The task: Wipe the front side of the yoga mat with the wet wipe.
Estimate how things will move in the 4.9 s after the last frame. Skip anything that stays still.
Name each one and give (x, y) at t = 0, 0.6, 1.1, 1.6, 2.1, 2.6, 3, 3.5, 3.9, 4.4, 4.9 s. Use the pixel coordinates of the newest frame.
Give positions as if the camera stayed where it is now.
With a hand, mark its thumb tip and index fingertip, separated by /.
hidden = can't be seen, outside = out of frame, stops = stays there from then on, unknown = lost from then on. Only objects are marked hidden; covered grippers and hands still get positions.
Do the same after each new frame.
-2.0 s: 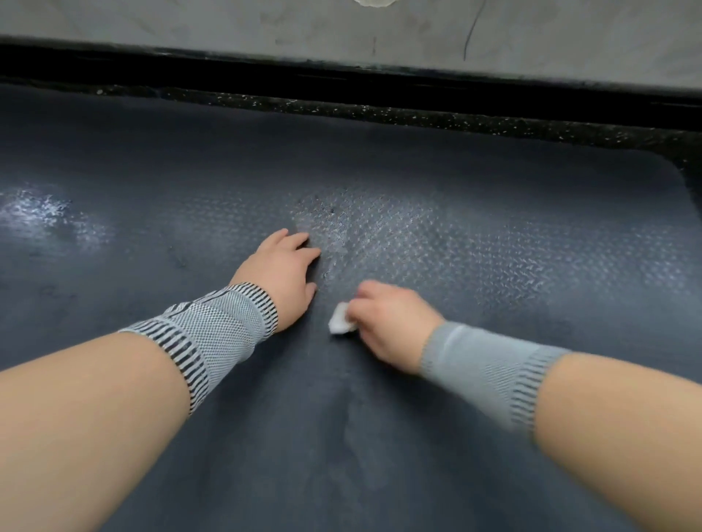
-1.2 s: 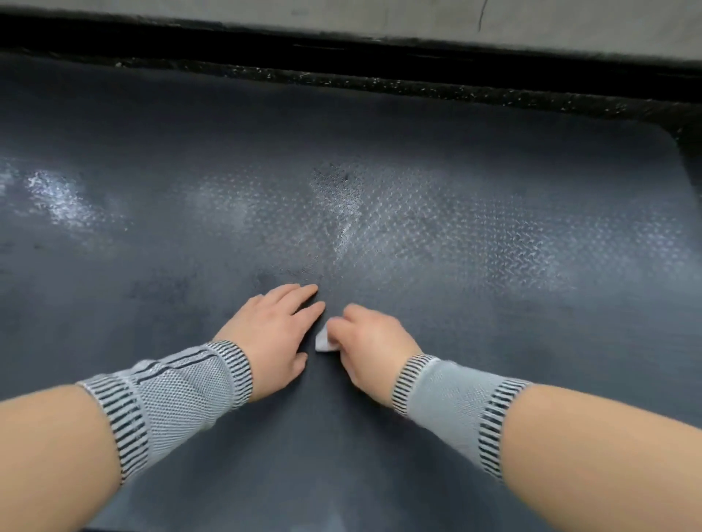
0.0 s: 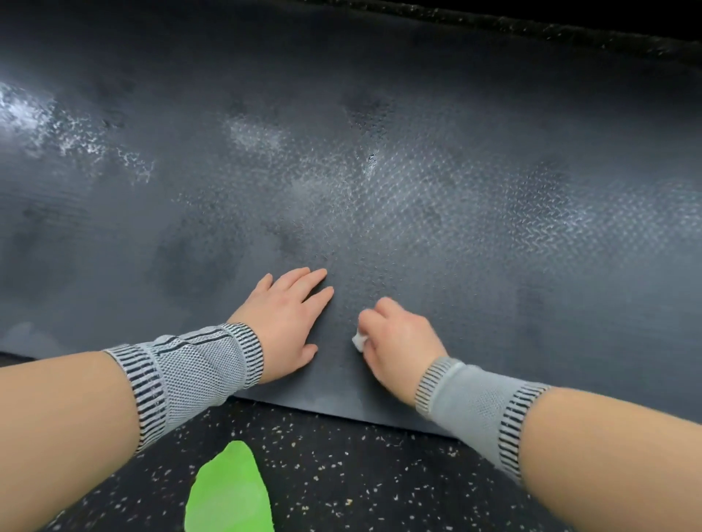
white wet wipe: (360, 341) (353, 433) (319, 417) (317, 368) (326, 302) (355, 233) (341, 240) (380, 179) (371, 171) (399, 102) (393, 65)
left hand: (323, 341)/(333, 277) (292, 356)/(307, 286) (266, 344)/(274, 277) (272, 317)/(277, 258) (272, 292)/(276, 238) (290, 255)/(292, 210) (293, 224)/(297, 183) (303, 197)/(309, 159) (307, 158)/(309, 118) (323, 136)/(314, 98) (323, 137)/(314, 99)
right hand: (363, 332)/(365, 325) (360, 427)/(347, 414) (333, 410)/(316, 399) (333, 358)/(315, 357) (336, 296)/(325, 294) (364, 226)/(359, 222) (353, 235)/(346, 231) (390, 172)/(387, 169) (385, 162)/(378, 162) (409, 95)/(409, 94) (401, 64)/(404, 62)

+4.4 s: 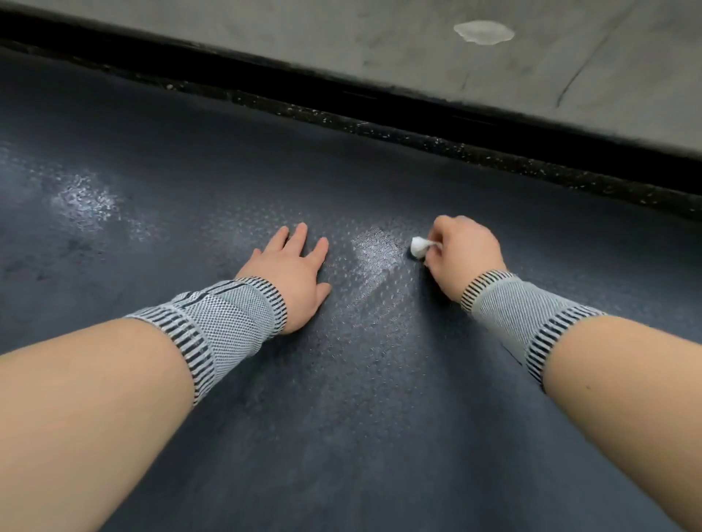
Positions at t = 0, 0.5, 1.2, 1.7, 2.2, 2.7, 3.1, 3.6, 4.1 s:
white wet wipe: (420, 247) (415, 204) (417, 188) (429, 164) (438, 160) (375, 221) (325, 341) outside outside
left hand: (329, 279)/(323, 232) (328, 280)/(322, 233) (328, 279)/(323, 234) (328, 279)/(324, 233) (328, 279)/(324, 232) (326, 280)/(323, 234) (289, 301)/(309, 261) (214, 439)/(251, 382) (327, 484)/(377, 448)
right hand: (433, 242)/(432, 238) (424, 205)/(427, 201) (426, 187)/(429, 180) (436, 164)/(445, 163) (444, 158)/(454, 158) (386, 218)/(380, 215) (336, 343)/(331, 331) outside outside

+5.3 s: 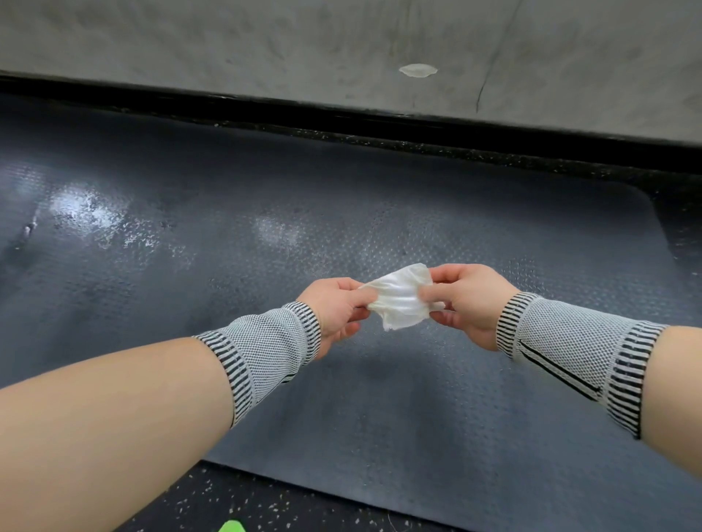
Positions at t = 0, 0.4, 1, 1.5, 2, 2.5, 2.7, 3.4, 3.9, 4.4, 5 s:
white wet wipe: (399, 296) (397, 290) (387, 280) (361, 243) (376, 159) (354, 159) (358, 150) (374, 148) (369, 153) (349, 164) (322, 194)
left hand: (377, 297)/(376, 295) (365, 298)/(364, 286) (380, 272)/(390, 271) (323, 232)/(320, 208) (309, 233)/(302, 188) stops
right hand: (417, 299)/(411, 284) (408, 281)/(410, 276) (388, 275)/(391, 273) (360, 240)/(361, 241) (377, 150)/(381, 152) (359, 157)/(359, 160) (363, 153)/(360, 150) (378, 153)/(378, 146) (371, 156)/(372, 149) (353, 172)/(353, 165) (331, 196)/(322, 191)

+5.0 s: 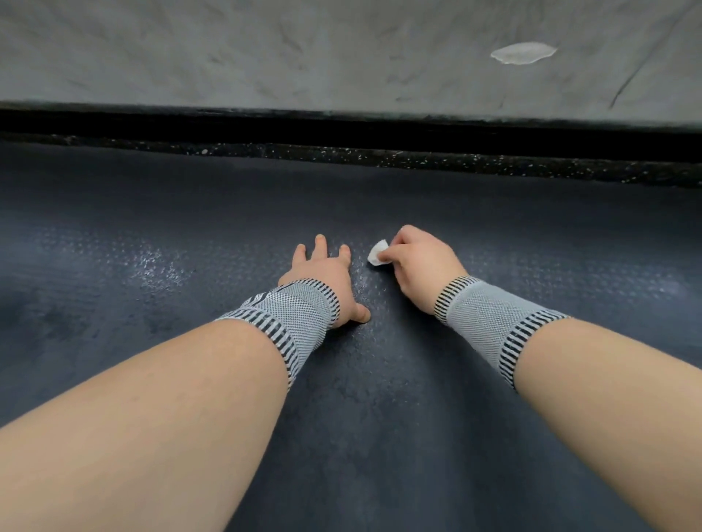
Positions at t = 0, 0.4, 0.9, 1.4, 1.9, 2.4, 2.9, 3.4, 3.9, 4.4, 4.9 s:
white wet wipe: (378, 253) (373, 263) (402, 273) (366, 283) (392, 294) (429, 307) (401, 336) (356, 410) (346, 462) (397, 438) (425, 426)
left hand: (368, 316)/(342, 240) (369, 315)/(344, 240) (352, 322)/(334, 262) (344, 357)/(332, 276) (343, 356)/(329, 277) (338, 367)/(330, 311) (336, 419)/(333, 342) (327, 443)/(330, 361) (304, 491)/(332, 405) (309, 531)/(333, 439) outside/(322, 450)
right hand: (394, 258)/(375, 249) (389, 267)/(370, 256) (418, 277)/(400, 265) (384, 284)/(364, 281) (412, 299)/(396, 287) (446, 315)/(435, 299) (418, 353)/(406, 330) (373, 422)/(349, 404) (370, 465)/(342, 451) (416, 442)/(402, 425) (440, 438)/(432, 415)

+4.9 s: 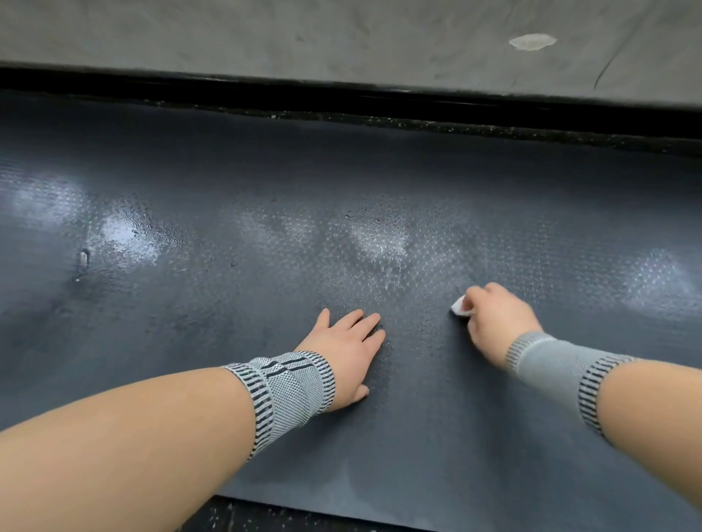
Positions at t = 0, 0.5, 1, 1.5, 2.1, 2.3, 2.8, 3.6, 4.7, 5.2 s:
white wet wipe: (460, 307) (467, 336) (466, 366) (414, 421) (449, 475) (422, 471) (321, 480) (395, 412) (309, 405) (341, 359)
left hand: (368, 383)/(382, 323) (372, 397)/(384, 330) (372, 418)/(390, 352) (366, 455)/(391, 375) (342, 477)/(376, 396) (331, 472)/(365, 389) (305, 447)/(333, 364) (285, 420)/(301, 343) (289, 403)/(305, 339) (295, 385)/(309, 328)
right hand: (472, 311)/(465, 300) (481, 340)/(470, 329) (479, 379)/(471, 363) (425, 434)/(420, 417) (467, 488)/(456, 478) (434, 487)/(428, 468) (325, 499)/(321, 480) (405, 426)/(402, 412) (326, 406)/(315, 397) (355, 361)/(347, 353)

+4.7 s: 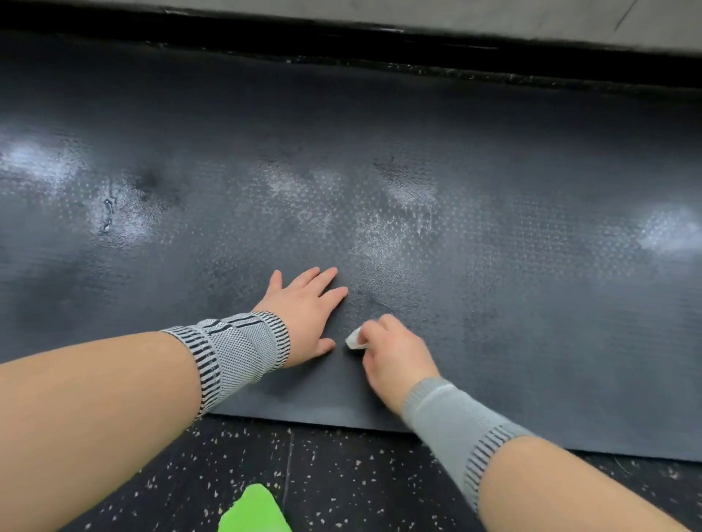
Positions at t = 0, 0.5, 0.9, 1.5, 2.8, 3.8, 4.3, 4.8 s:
white wet wipe: (355, 340) (381, 298) (358, 299) (457, 253) (368, 252) (446, 182) (419, 166) (372, 176)
left hand: (335, 339)/(345, 281) (339, 323)/(347, 271) (348, 296)/(354, 253) (354, 264)/(357, 229) (352, 261)/(358, 228) (360, 204)/(351, 168) (352, 179)/(346, 149) (357, 179)/(350, 143)
right hand: (373, 340)/(360, 333) (396, 298)/(386, 293) (373, 299)/(363, 293) (467, 256)/(466, 254) (379, 254)/(370, 244) (454, 187)/(451, 182) (426, 174)/(421, 167) (382, 179)/(369, 170)

